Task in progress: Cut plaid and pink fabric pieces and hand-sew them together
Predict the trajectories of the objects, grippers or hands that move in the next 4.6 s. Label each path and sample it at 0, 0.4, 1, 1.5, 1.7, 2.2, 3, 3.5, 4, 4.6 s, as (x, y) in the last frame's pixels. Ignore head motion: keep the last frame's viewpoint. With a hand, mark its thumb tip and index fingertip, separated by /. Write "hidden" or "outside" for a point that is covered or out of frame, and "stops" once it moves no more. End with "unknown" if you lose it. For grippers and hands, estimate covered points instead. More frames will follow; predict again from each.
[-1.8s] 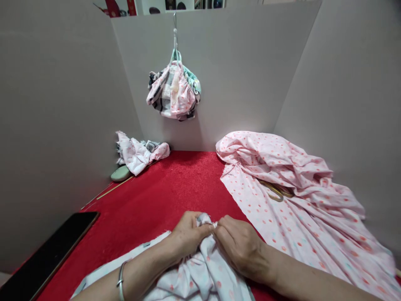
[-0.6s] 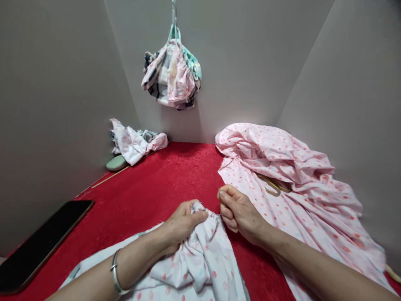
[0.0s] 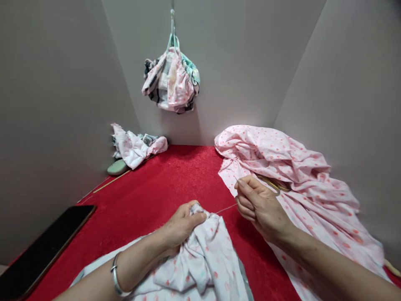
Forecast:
pink dotted fabric piece layered with plaid: (193, 262) (194, 260) (193, 257) (193, 260) (193, 260) (188, 255) stops
sewing needle with thread: (237, 180) (242, 173) (220, 210) (215, 212) (216, 210) (221, 191) (254, 162) (258, 160) (222, 210) (217, 205)
left hand: (211, 214)/(200, 216) (211, 212)/(198, 216) (208, 211)/(203, 211) (213, 215)/(209, 217) (211, 213)/(203, 216) (203, 204)/(196, 211) (203, 204)/(192, 213) (203, 204)/(192, 213) (202, 203)/(199, 206) (205, 207)/(200, 211)
right hand: (237, 181)/(239, 191) (245, 176)/(245, 187) (221, 211)/(217, 203) (214, 220)/(222, 224) (215, 222)/(225, 225) (223, 200)/(222, 201) (250, 169)/(244, 165) (258, 165)/(252, 161) (222, 215)/(213, 207) (218, 214)/(229, 221)

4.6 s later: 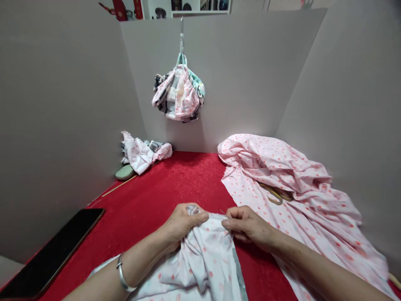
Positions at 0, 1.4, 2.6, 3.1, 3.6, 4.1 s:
pink dotted fabric piece layered with plaid: (197, 261) (199, 263) (199, 266) (198, 268) (194, 278) (194, 286)
sewing needle with thread: (222, 212) (234, 200) (214, 220) (214, 220) (212, 219) (210, 222)
left hand: (211, 214)/(205, 218) (211, 211)/(205, 219) (207, 215)/(203, 219) (210, 217)/(206, 219) (210, 216)/(205, 219) (212, 224)/(206, 225)
right hand: (223, 221)/(233, 228) (231, 203)/(230, 202) (219, 225)/(216, 230) stops

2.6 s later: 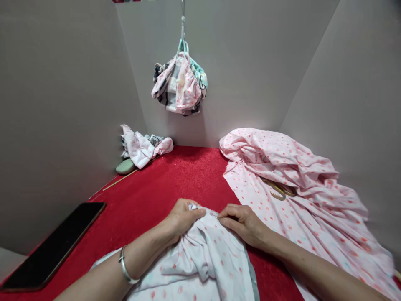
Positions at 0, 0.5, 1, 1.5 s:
pink dotted fabric piece layered with plaid: (200, 259) (200, 261) (196, 272) (195, 279)
left hand: (208, 210)/(204, 214) (212, 211)/(208, 214) (211, 211)/(206, 214) (214, 218)/(208, 220)

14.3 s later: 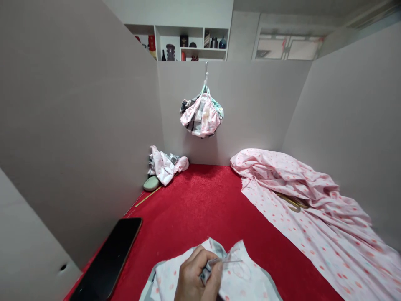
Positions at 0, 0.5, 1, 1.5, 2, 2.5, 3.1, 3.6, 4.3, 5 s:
pink dotted fabric piece layered with plaid: (222, 274) (227, 289) (247, 265) (237, 268) (241, 268) (242, 263) (244, 262) (245, 261) (248, 268) (249, 271)
sewing needle with thread: (231, 262) (227, 249) (253, 217) (243, 222) (248, 223) (249, 220) (249, 219) (249, 219) (247, 222) (253, 223)
left hand: (218, 259)/(219, 273) (216, 248)/(215, 258) (247, 214)/(240, 220) (243, 217)/(239, 220) (246, 219)/(241, 222) (245, 217)/(242, 221) (245, 218)/(242, 221) (248, 219)/(242, 223) (261, 226)/(249, 229) (256, 226)/(247, 231)

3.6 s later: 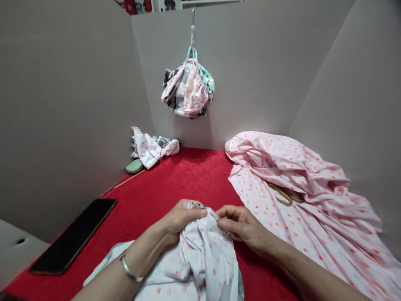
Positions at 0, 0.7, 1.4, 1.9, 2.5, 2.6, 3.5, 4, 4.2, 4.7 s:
pink dotted fabric piece layered with plaid: (194, 259) (195, 266) (195, 270) (198, 271) (199, 269) (200, 269) (198, 266) stops
sewing needle with thread: (214, 214) (211, 217) (214, 220) (230, 189) (254, 172) (259, 171) (226, 216) (215, 216) stops
left hand: (210, 214)/(207, 216) (223, 224)/(214, 223) (221, 222)/(213, 224) (220, 222)/(218, 227) (219, 223)/(216, 228) (219, 223)/(216, 228) (217, 218)/(211, 221) (212, 217)/(207, 219) stops
right hand: (217, 222)/(216, 224) (217, 219)/(216, 220) (222, 222)/(219, 229) (230, 191)/(231, 196) (256, 176)/(256, 182) (260, 173)/(261, 180) (229, 225)/(236, 226) (217, 222)/(219, 221) (219, 223)/(221, 226) (221, 230)/(225, 234)

